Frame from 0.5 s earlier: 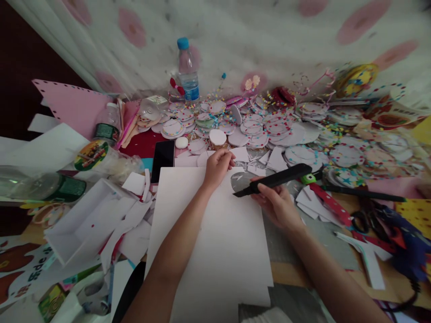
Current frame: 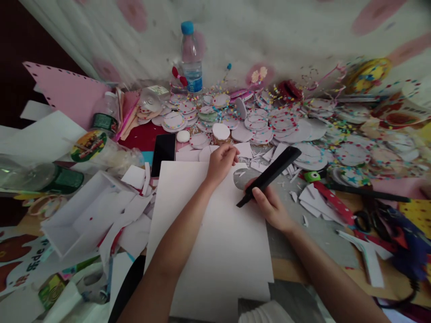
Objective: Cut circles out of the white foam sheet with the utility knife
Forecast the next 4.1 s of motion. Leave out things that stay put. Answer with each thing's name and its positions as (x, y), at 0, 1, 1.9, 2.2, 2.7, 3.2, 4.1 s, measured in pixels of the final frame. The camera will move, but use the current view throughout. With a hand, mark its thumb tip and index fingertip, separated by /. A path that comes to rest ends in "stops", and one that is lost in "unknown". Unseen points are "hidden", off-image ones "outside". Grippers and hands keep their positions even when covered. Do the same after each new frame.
black utility knife: (270, 175) (264, 175) (262, 174) (262, 174) (263, 174) (267, 171) (257, 170)
right hand: (254, 189)/(247, 188) (246, 193)/(242, 190) (242, 192)/(242, 188) (243, 191)/(242, 188) (244, 192)/(242, 187) (247, 186)/(246, 183) (246, 182)/(245, 188)

